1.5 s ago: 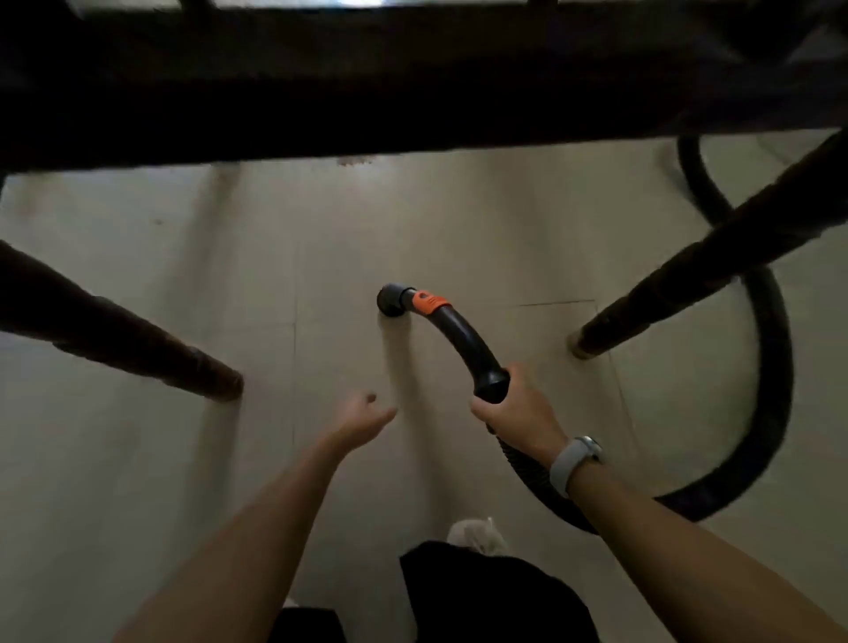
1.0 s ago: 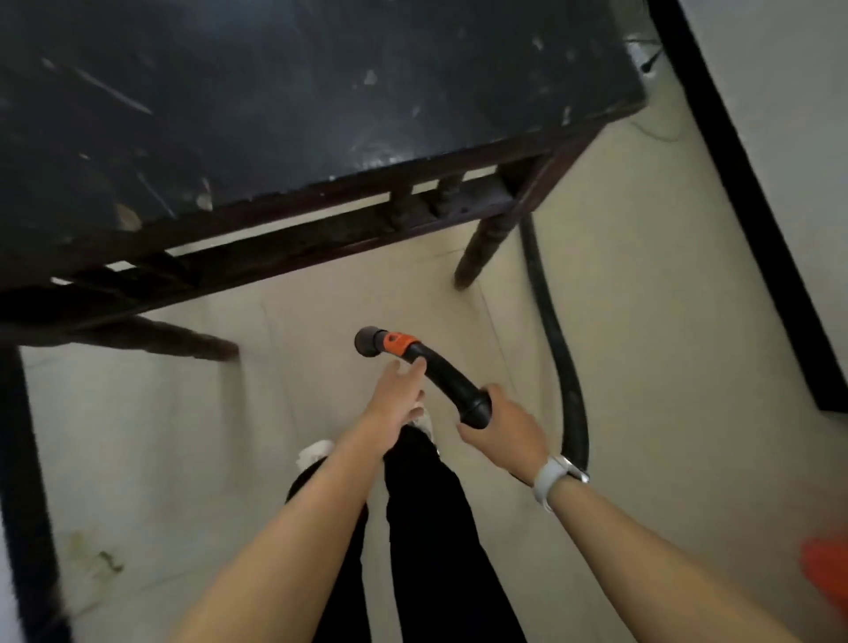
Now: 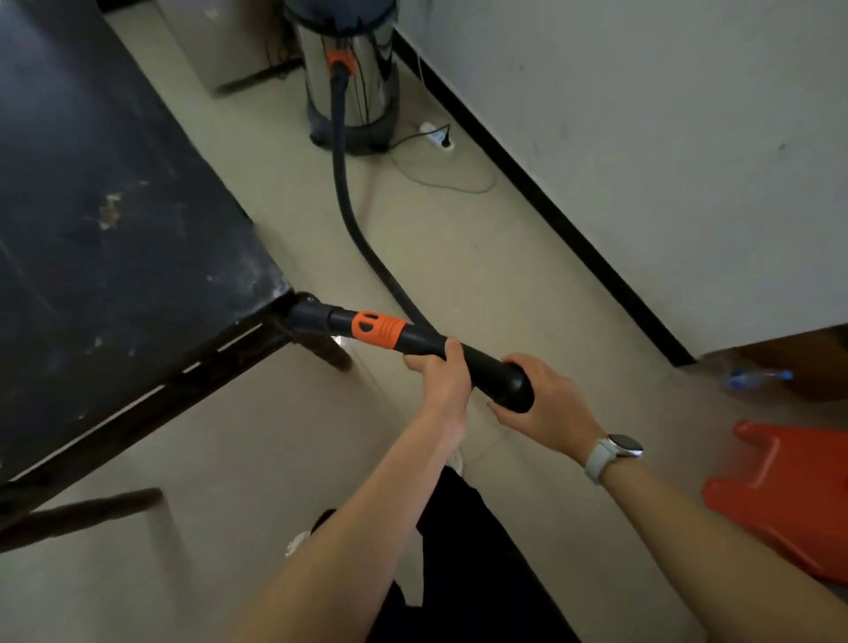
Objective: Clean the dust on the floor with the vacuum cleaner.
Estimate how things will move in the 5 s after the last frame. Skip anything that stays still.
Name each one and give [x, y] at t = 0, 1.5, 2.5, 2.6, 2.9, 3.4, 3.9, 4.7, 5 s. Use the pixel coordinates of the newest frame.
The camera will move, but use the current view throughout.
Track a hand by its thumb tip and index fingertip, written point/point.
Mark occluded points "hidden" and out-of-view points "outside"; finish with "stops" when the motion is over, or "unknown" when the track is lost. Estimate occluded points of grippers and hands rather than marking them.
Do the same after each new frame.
black vacuum hose wand with orange collar and brush nozzle: [379, 330] outside outside outside outside outside [59, 143] [19, 129] outside
left hand: [450, 341]/[428, 350] outside outside outside outside outside [105, 170]/[114, 183] [43, 126]/[51, 131] outside
right hand: [487, 413]/[498, 370] outside outside outside outside outside [67, 120]/[64, 120] [26, 103]/[23, 104] outside

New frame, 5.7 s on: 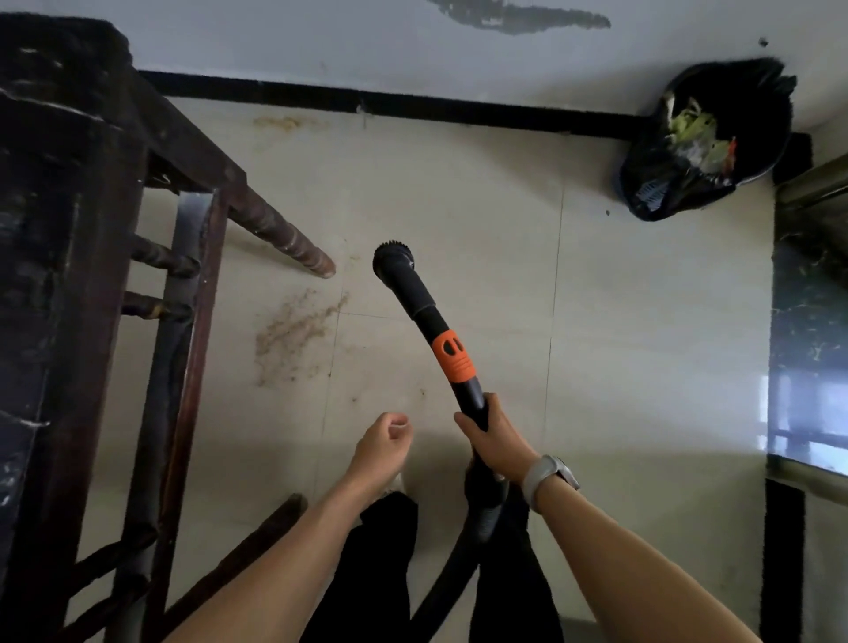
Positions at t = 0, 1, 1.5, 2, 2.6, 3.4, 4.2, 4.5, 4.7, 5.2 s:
black vacuum hose wand with orange collar and brush nozzle: [453, 358] [392, 286] [380, 381] [456, 438] [454, 425] [486, 411] [475, 377] [462, 393] [471, 381] [469, 344]
left hand: [410, 422]/[408, 418] [453, 414]/[435, 409] [434, 481]/[414, 491] [487, 502]/[484, 510] [467, 464]/[467, 482] [487, 449]/[473, 461] [482, 408]/[470, 421] [477, 422]/[470, 430] [478, 410]/[471, 426] [471, 376]/[461, 384]
right hand: [456, 415]/[469, 408] [392, 345]/[406, 344] [382, 432]/[389, 428] [451, 452]/[452, 447] [446, 431]/[449, 436] [477, 389]/[480, 391] [462, 354]/[467, 366] [445, 369]/[453, 382] [457, 363]/[461, 363] [461, 330]/[465, 337]

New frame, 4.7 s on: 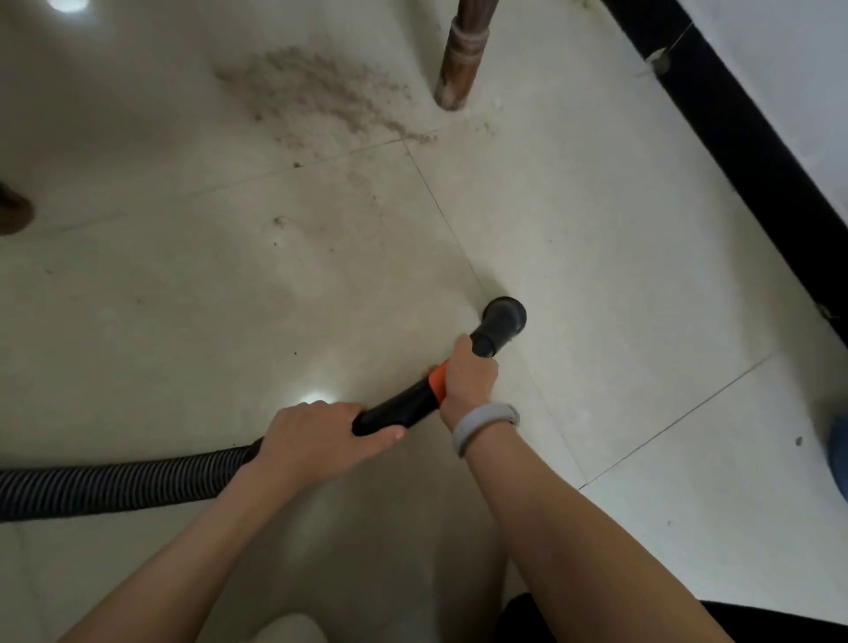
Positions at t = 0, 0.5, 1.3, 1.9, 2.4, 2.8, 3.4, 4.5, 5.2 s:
black vacuum hose wand with orange collar and brush nozzle: [441, 381] [510, 330] [485, 262] [277, 450] [165, 491] [202, 464] [221, 466] [12, 394] outside
left hand: [403, 424]/[358, 436] [459, 369]/[424, 368] [447, 335]/[415, 337] [248, 527]/[238, 529] [147, 551]/[121, 591] [176, 524]/[149, 560] [188, 529]/[159, 561] [12, 443]/[26, 489] outside
right hand: [454, 338]/[455, 350] [515, 309]/[514, 319] [485, 238]/[479, 255] [284, 407]/[278, 429] [172, 432]/[185, 447] [211, 393]/[223, 416] [243, 392]/[256, 409] [200, 451]/[181, 403] [234, 449]/[189, 406]

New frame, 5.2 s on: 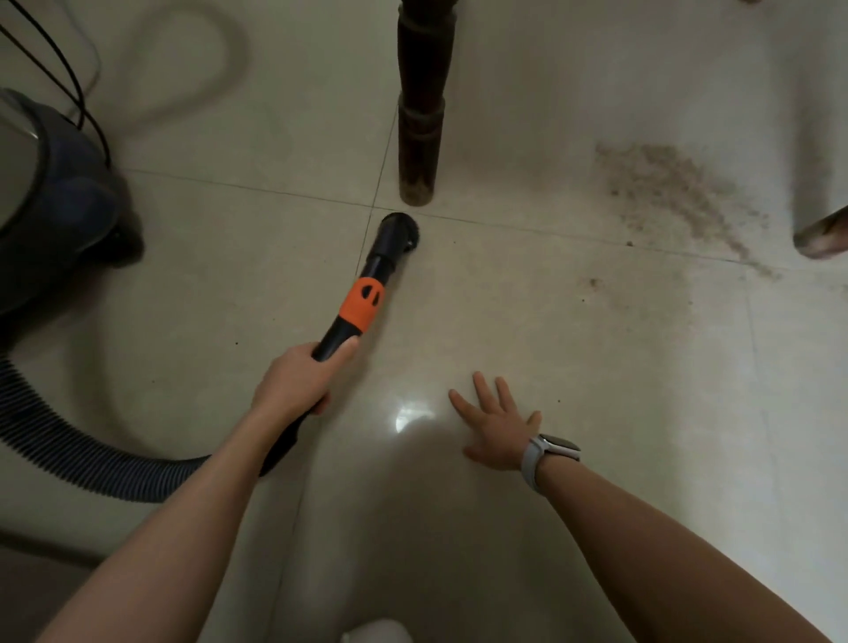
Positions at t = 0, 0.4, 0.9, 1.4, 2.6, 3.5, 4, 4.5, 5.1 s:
black vacuum hose wand with orange collar and brush nozzle: [362, 304] [293, 326] [350, 379] [552, 374] [625, 342] [724, 314] [693, 283] [587, 249] [807, 307]
left hand: [357, 338]/[336, 370] [296, 363]/[282, 401] [334, 419]/[308, 450] [504, 437]/[471, 433] [562, 399]/[518, 411] [671, 337]/[610, 346] [639, 309]/[593, 324] [548, 287]/[521, 318] [752, 334]/[695, 351]
right hand: [467, 446]/[451, 390] [463, 434]/[453, 388] [456, 411]/[455, 390] [544, 339]/[543, 350] [598, 325]/[583, 341] [693, 293]/[666, 306] [649, 275]/[648, 290] [563, 241]/[558, 257] [777, 303]/[767, 319]

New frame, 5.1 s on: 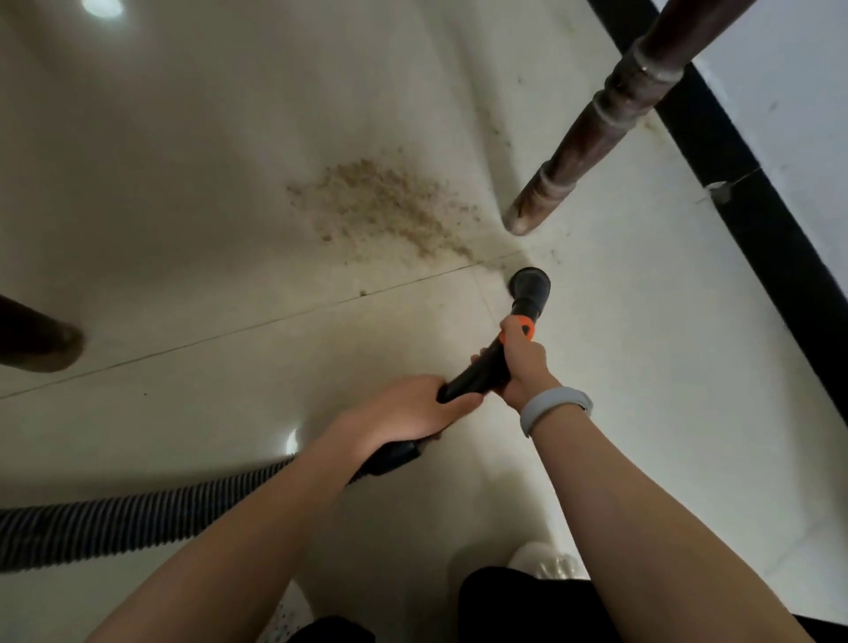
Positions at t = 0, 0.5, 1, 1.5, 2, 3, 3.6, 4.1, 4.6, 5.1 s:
black vacuum hose wand with orange collar and brush nozzle: [518, 330] [560, 291] [477, 335] [454, 326] [407, 325] [311, 324] [236, 342] [86, 356] [292, 292] [177, 324]
left hand: [481, 391]/[448, 415] [509, 368]/[480, 380] [452, 404]/[435, 423] [430, 397]/[412, 415] [383, 400]/[369, 417] [290, 410]/[284, 440] [222, 428]/[229, 463] [98, 445]/[133, 494] [277, 362]/[279, 409] [195, 408]/[208, 447]
right hand: [499, 324]/[499, 340] [535, 287]/[534, 304] [451, 335]/[450, 350] [431, 328]/[429, 341] [379, 328]/[381, 343] [277, 325]/[282, 347] [207, 343]/[211, 359] [49, 365]/[79, 381] [268, 290]/[276, 316] [153, 327]/[164, 345]

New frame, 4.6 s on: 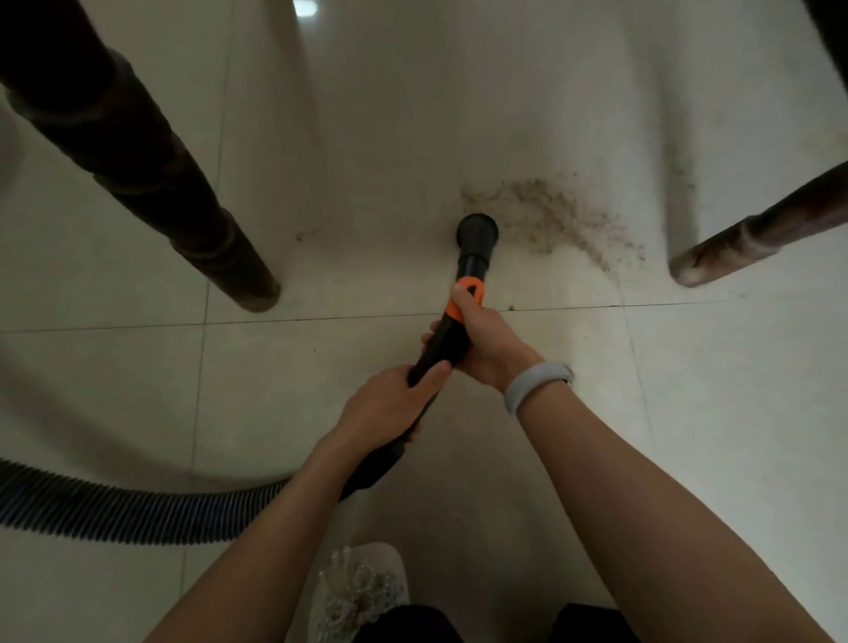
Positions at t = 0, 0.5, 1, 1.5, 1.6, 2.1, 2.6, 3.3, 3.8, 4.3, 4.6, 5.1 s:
black vacuum hose wand with orange collar and brush nozzle: [466, 296] [371, 301] [304, 297] [328, 292] [281, 273] [361, 260] [419, 220] [473, 195] [498, 249] [507, 217] [504, 247] [527, 223]
left hand: [444, 357]/[429, 399] [372, 379]/[368, 414] [321, 372]/[330, 415] [331, 363]/[334, 401] [298, 332]/[310, 372] [362, 320]/[360, 364] [409, 271]/[399, 320] [456, 238]/[437, 281] [468, 290]/[447, 336] [485, 260]/[460, 303] [469, 284]/[445, 323] [494, 261]/[470, 300]
right hand: [445, 288]/[440, 312] [351, 299]/[352, 316] [283, 298]/[292, 318] [323, 305]/[318, 319] [325, 308]/[332, 307] [439, 384]/[431, 337] [473, 389]/[459, 346] [476, 396]/[461, 349] [478, 398]/[462, 350] [468, 403]/[463, 348] [486, 420]/[508, 345] [496, 420]/[523, 345]

